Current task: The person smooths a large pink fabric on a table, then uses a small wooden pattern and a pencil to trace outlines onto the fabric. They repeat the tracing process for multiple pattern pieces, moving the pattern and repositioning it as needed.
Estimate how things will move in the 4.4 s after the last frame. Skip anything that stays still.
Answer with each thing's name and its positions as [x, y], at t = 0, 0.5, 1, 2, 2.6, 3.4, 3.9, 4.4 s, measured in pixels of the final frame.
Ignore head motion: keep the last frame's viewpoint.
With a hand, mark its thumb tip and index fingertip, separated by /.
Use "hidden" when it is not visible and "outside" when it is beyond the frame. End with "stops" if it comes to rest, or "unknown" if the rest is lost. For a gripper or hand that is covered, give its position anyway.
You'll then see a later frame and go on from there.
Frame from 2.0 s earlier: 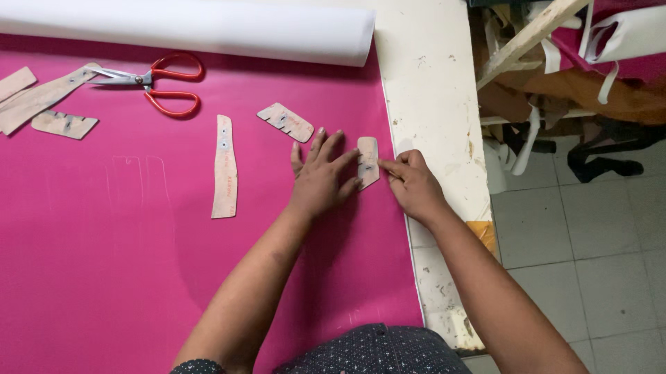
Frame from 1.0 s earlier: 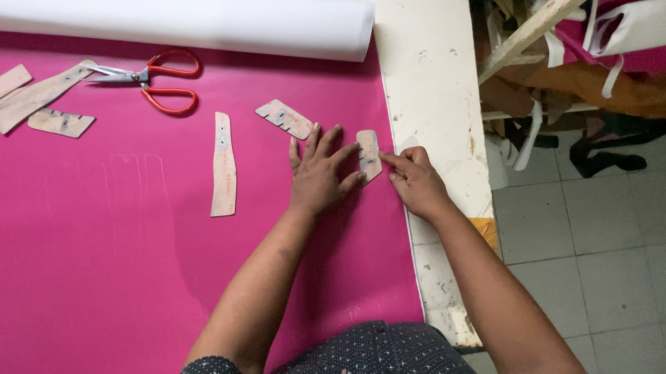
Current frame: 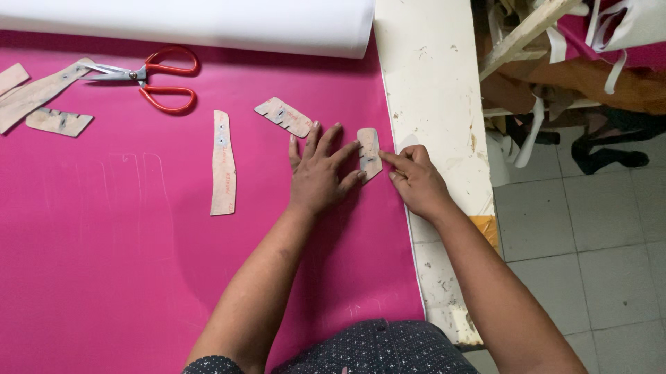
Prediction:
thin tracing pencil: hidden [394, 144] hidden hidden [375, 125] [383, 126] [396, 169] [393, 166]
left hand: [363, 176]/[356, 144] [384, 191]/[367, 164] [390, 208]/[388, 206] [383, 191]/[375, 170] [362, 177]/[374, 174] [362, 174]/[374, 170] [359, 178]/[364, 179] [360, 177]/[358, 175]
right hand: [392, 175]/[382, 153] [394, 149]/[392, 141] [358, 169]/[361, 168] [361, 135]/[365, 136] [371, 120]/[374, 121] [385, 125]/[383, 124] [395, 169]/[394, 167] [386, 165]/[384, 164]

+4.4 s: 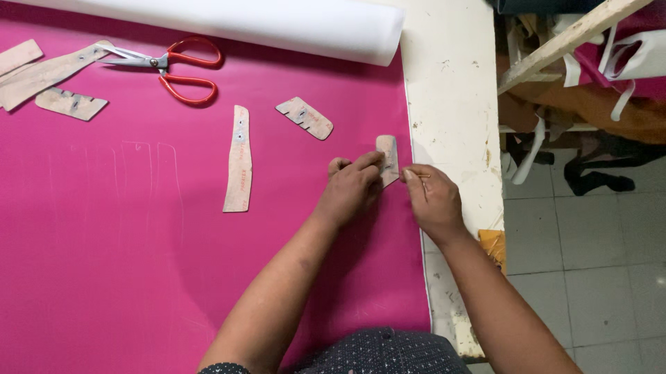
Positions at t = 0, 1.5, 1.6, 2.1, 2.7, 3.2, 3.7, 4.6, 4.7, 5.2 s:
small notched wooden pattern piece: [387, 160] [360, 162] [360, 162] [359, 163] [361, 161] [357, 154] [357, 161] stops
thin tracing pencil: [413, 176] hidden hidden hidden hidden hidden [352, 132] [376, 166] [377, 165] [377, 181]
left hand: [377, 183]/[375, 181] [352, 177]/[348, 161] [351, 179]/[348, 162] [352, 180]/[349, 163] [357, 183]/[361, 172] [373, 203]/[361, 180] [365, 198]/[361, 178] [358, 181]/[363, 181] [354, 179]/[361, 179] [351, 178]/[354, 176]
right hand: [407, 174]/[404, 173] [384, 191]/[373, 168] [383, 191]/[373, 167] [380, 194]/[371, 170] [378, 183]/[377, 168] [345, 164]/[351, 163] [351, 131]/[352, 129] [377, 164]/[379, 160] [378, 165]/[379, 160] [379, 184]/[378, 181]

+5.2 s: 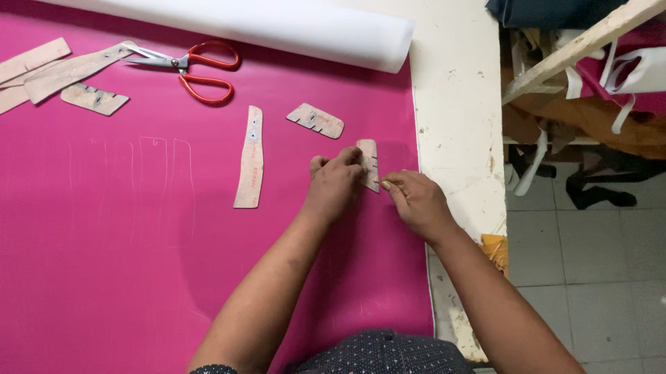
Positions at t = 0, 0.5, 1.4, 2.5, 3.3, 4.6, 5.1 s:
small notched wooden pattern piece: [368, 164] [368, 163] [368, 164] [366, 194] [344, 216] stops
thin tracing pencil: [385, 182] [384, 191] [377, 169] hidden hidden hidden hidden
left hand: [359, 178]/[362, 177] [356, 176]/[363, 172] [360, 176]/[358, 171] [330, 230]/[320, 211] [335, 239]/[330, 206] [336, 248]/[333, 201] [338, 248]/[334, 200]
right hand: [386, 185]/[385, 182] [384, 194]/[384, 188] [383, 170]/[381, 168] [374, 216]/[378, 197] [363, 245]/[356, 220] [360, 249]/[357, 226] [354, 246]/[358, 228]

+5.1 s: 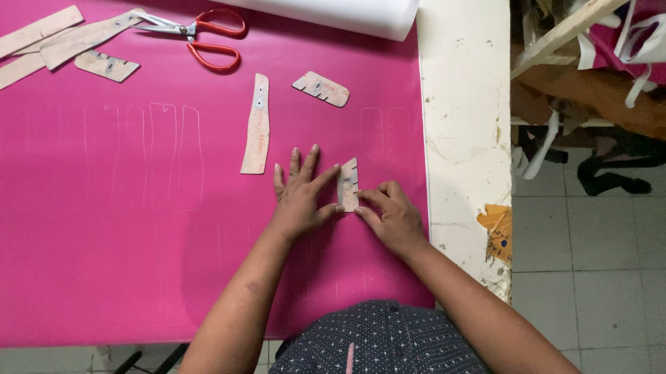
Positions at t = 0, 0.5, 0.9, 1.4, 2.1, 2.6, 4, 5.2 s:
thin tracing pencil: hidden [366, 166] [358, 162] [350, 158] [361, 165] [362, 181] [354, 213] [385, 199]
left hand: [342, 214]/[338, 168] [355, 221]/[348, 196] [367, 230]/[363, 220] [361, 218]/[347, 197] [343, 209]/[349, 196] [342, 204]/[343, 196] [331, 204]/[340, 196] [336, 210]/[335, 179]
right hand: [357, 212]/[361, 196] [370, 166]/[366, 163] [333, 189]/[338, 187] [346, 157]/[350, 156] [360, 165]/[364, 163] [364, 183]/[366, 179] [352, 219]/[356, 214] [377, 176]/[368, 182]

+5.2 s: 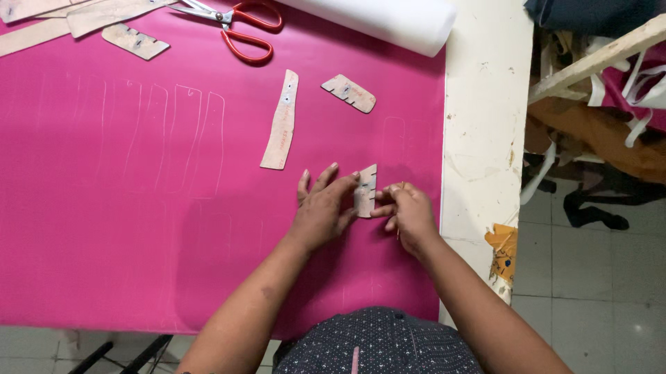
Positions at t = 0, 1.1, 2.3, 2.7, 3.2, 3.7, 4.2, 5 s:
small notched wooden pattern piece: [365, 191] [338, 189] [338, 189] [338, 187] [336, 181] [333, 189] [334, 181] [338, 187]
thin tracing pencil: [401, 208] hidden hidden [374, 188] hidden hidden hidden [352, 164]
left hand: [352, 214]/[354, 183] [328, 211]/[326, 181] [329, 211]/[327, 180] [342, 221]/[341, 204] [346, 235]/[342, 216] [350, 227]/[335, 194] [346, 219]/[342, 214] [328, 206]/[337, 192]
right hand: [396, 184]/[385, 189] [359, 225]/[349, 196] [357, 226]/[350, 196] [366, 177]/[365, 175] [319, 197]/[323, 194] [328, 179]/[331, 176] [329, 163]/[332, 161] [349, 163]/[353, 161]

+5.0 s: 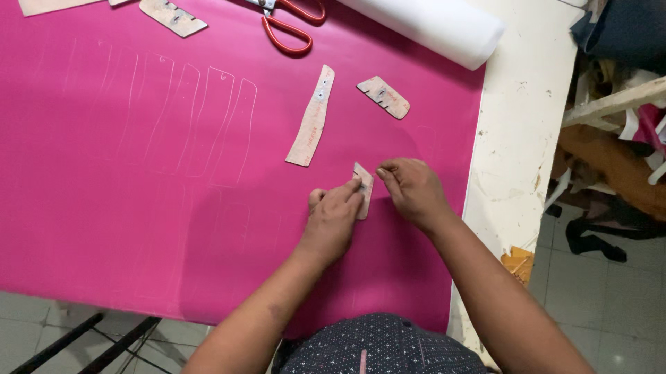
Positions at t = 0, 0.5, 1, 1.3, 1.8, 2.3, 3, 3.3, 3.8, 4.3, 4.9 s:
small notched wooden pattern piece: [363, 191] [362, 192] [363, 191] [362, 192] [363, 192] [377, 173] [397, 148] stops
thin tracing pencil: [381, 170] [376, 215] [356, 222] [380, 195] [382, 179] [413, 136] hidden hidden hidden hidden hidden
left hand: [350, 210]/[361, 197] [353, 209]/[360, 199] [354, 211]/[360, 199] [353, 207]/[356, 197] [352, 208]/[355, 195] [348, 197]/[343, 168] [385, 169]/[388, 140] stops
right hand: [379, 169]/[382, 167] [377, 216]/[380, 213] [359, 225]/[359, 220] [377, 200]/[379, 195] [386, 178]/[380, 181] [413, 149]/[413, 140] [413, 180]/[407, 154] [411, 179]/[412, 157] [409, 179]/[407, 160] stops

